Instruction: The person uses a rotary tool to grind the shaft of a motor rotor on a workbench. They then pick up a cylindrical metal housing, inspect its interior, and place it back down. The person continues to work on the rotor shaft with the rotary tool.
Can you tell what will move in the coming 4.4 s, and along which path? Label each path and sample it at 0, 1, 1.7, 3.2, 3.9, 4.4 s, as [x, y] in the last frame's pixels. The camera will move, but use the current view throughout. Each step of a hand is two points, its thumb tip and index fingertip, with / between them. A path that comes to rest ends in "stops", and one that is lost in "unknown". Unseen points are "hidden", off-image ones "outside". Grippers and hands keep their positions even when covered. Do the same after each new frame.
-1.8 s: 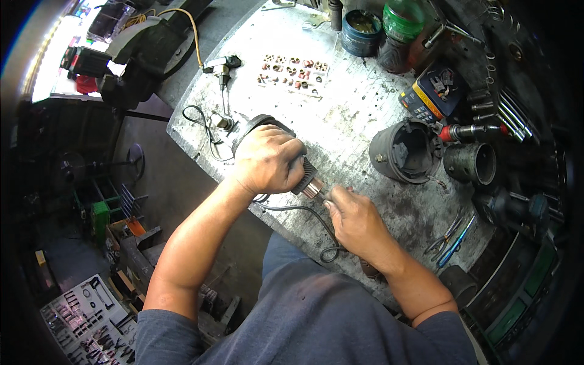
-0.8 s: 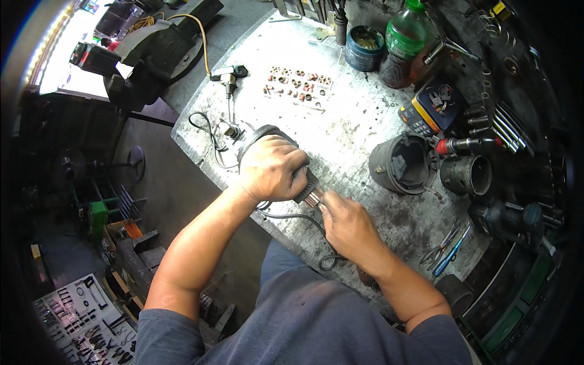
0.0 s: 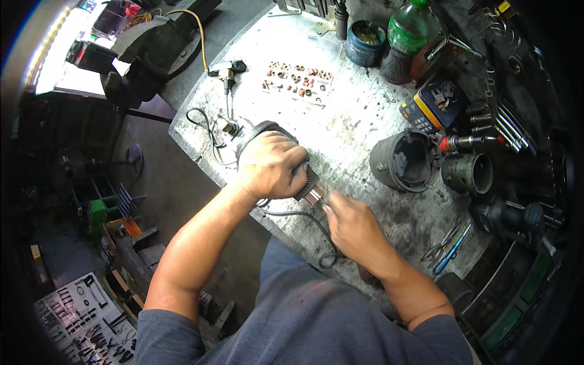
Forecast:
thin flat metal blade: [325, 203] [323, 201] [343, 227] [324, 253] [322, 217] [327, 233]
right hand: [326, 207]/[331, 205] [326, 207]/[327, 198] [344, 234]/[347, 229] [325, 259]/[328, 248] [328, 231]/[330, 220] [328, 241]/[332, 229]

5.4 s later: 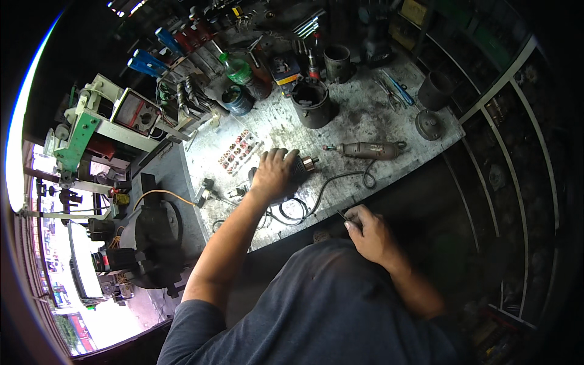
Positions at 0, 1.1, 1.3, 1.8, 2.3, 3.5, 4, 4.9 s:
thin flat metal blade: [343, 216] [335, 224] [335, 225] [331, 224] [331, 183] [318, 161] [316, 161] [314, 163]
left hand: [301, 183]/[292, 151] [310, 192]/[313, 170] [311, 205]/[310, 188] [304, 198]/[299, 175] [298, 182]/[289, 159] [285, 166]/[281, 161] [285, 170]/[280, 161] [283, 171]/[281, 162]
right hand: [346, 223]/[348, 214] [341, 233]/[343, 224] [341, 232]/[342, 223] [331, 226]/[332, 217] [334, 187]/[332, 180] [321, 158]/[321, 156] [318, 158]/[320, 157] [321, 164]/[321, 159]

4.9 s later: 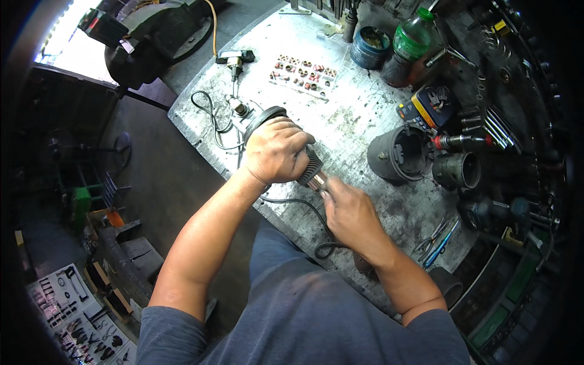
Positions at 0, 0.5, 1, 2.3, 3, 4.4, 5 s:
motor rotor with end housing: [284, 147] [284, 147] [284, 146] [285, 145] [284, 145] [272, 137] [271, 135]
thin flat metal blade: [323, 186] [329, 188] [329, 189] [323, 183] [322, 182] [326, 231] [324, 234]
left hand: [299, 149]/[310, 140] [299, 149]/[307, 141] [300, 149]/[308, 141] [296, 147]/[307, 140] [297, 149]/[306, 140] [251, 89]/[255, 77] [252, 89]/[254, 81]
right hand: [325, 195]/[332, 193] [326, 191]/[331, 190] [329, 192]/[334, 190] [321, 189]/[327, 185] [320, 190]/[326, 188] [319, 243]/[327, 236] [316, 246]/[324, 238]

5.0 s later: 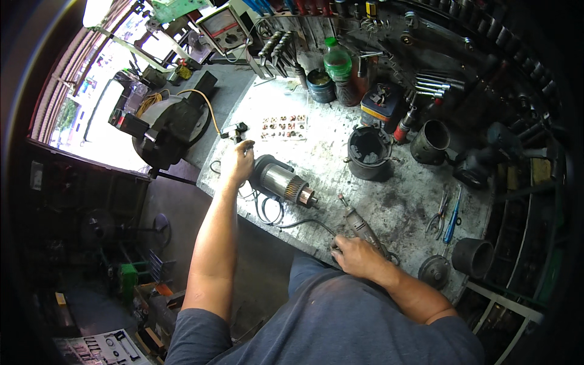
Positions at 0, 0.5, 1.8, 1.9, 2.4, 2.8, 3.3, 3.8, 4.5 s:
motor rotor with end housing: [276, 180] [277, 179] [265, 171] [265, 169] [257, 156] [259, 157] [252, 151] [251, 152] [258, 156]
thin flat metal blade: [334, 241] [336, 240] [303, 184] [303, 183] [286, 163] [292, 166] [341, 189] [355, 190] [355, 190]
dark cylindrical motor housing: [370, 153] [370, 153] [370, 153] [370, 153] [370, 153] [370, 153] [370, 153] [370, 153] [382, 161]
left hand: [250, 150]/[251, 143] [249, 143]/[252, 138] [247, 138]/[244, 139] [248, 137]/[244, 138] [250, 134]/[246, 134] stops
right hand: [332, 253]/[338, 246] [333, 253]/[338, 244] [288, 196]/[301, 174] [288, 193]/[302, 172] [265, 168]/[282, 157] [292, 168]/[294, 161] [340, 196]/[344, 181] [361, 191]/[371, 164] [380, 179]/[407, 129]

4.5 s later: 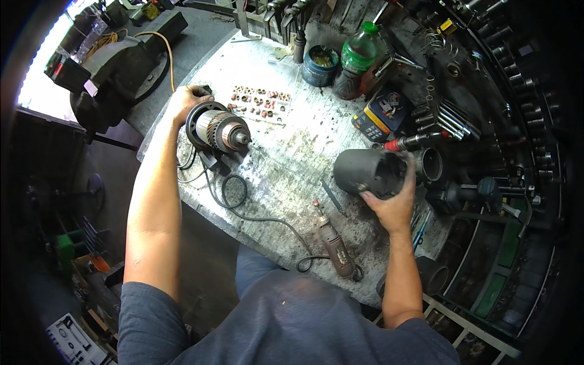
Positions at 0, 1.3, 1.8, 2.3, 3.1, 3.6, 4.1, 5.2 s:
motor rotor with end housing: [216, 129] [195, 134] [208, 137] [235, 154] [245, 160] [243, 160] [245, 160] [233, 163]
dark cylindrical motor housing: [370, 173] [386, 204] [383, 197] [389, 193] [389, 185] [386, 183] [384, 183] [388, 195]
left hand: [211, 97]/[206, 97] [201, 101]/[196, 103] [203, 103]/[198, 103] [214, 108]/[209, 106] [215, 113]/[221, 108] [221, 122]/[215, 105] [215, 127]/[215, 118] [199, 129]/[200, 123]
right hand: [363, 192]/[408, 151] [374, 237]/[424, 205] [377, 232]/[424, 193] [386, 225]/[427, 187] [390, 218]/[427, 172] [388, 214]/[427, 168] [386, 213]/[426, 165] [383, 229]/[430, 185]

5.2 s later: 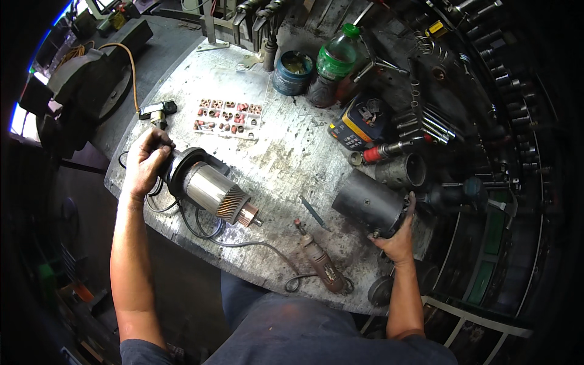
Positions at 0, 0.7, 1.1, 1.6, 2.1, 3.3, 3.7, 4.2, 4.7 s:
dark cylindrical motor housing: [370, 203] [354, 204] [356, 203] [354, 199] [350, 196] [350, 221] [331, 247] [323, 250] [328, 248]
left hand: [165, 150]/[166, 144] [167, 147]/[167, 142] [170, 147]/[168, 140] [174, 206]/[148, 186] [311, 262]/[313, 237] [308, 191]/[350, 199] [297, 221]/[344, 232] [286, 228]/[336, 234] [290, 231]/[336, 235]
right hand: [369, 239]/[413, 190] [359, 240]/[396, 191] [358, 237]/[399, 187] [350, 229]/[399, 183] [354, 212]/[394, 166] [374, 207]/[360, 169] [357, 212]/[334, 203] [349, 214]/[327, 208] [349, 208]/[321, 213]

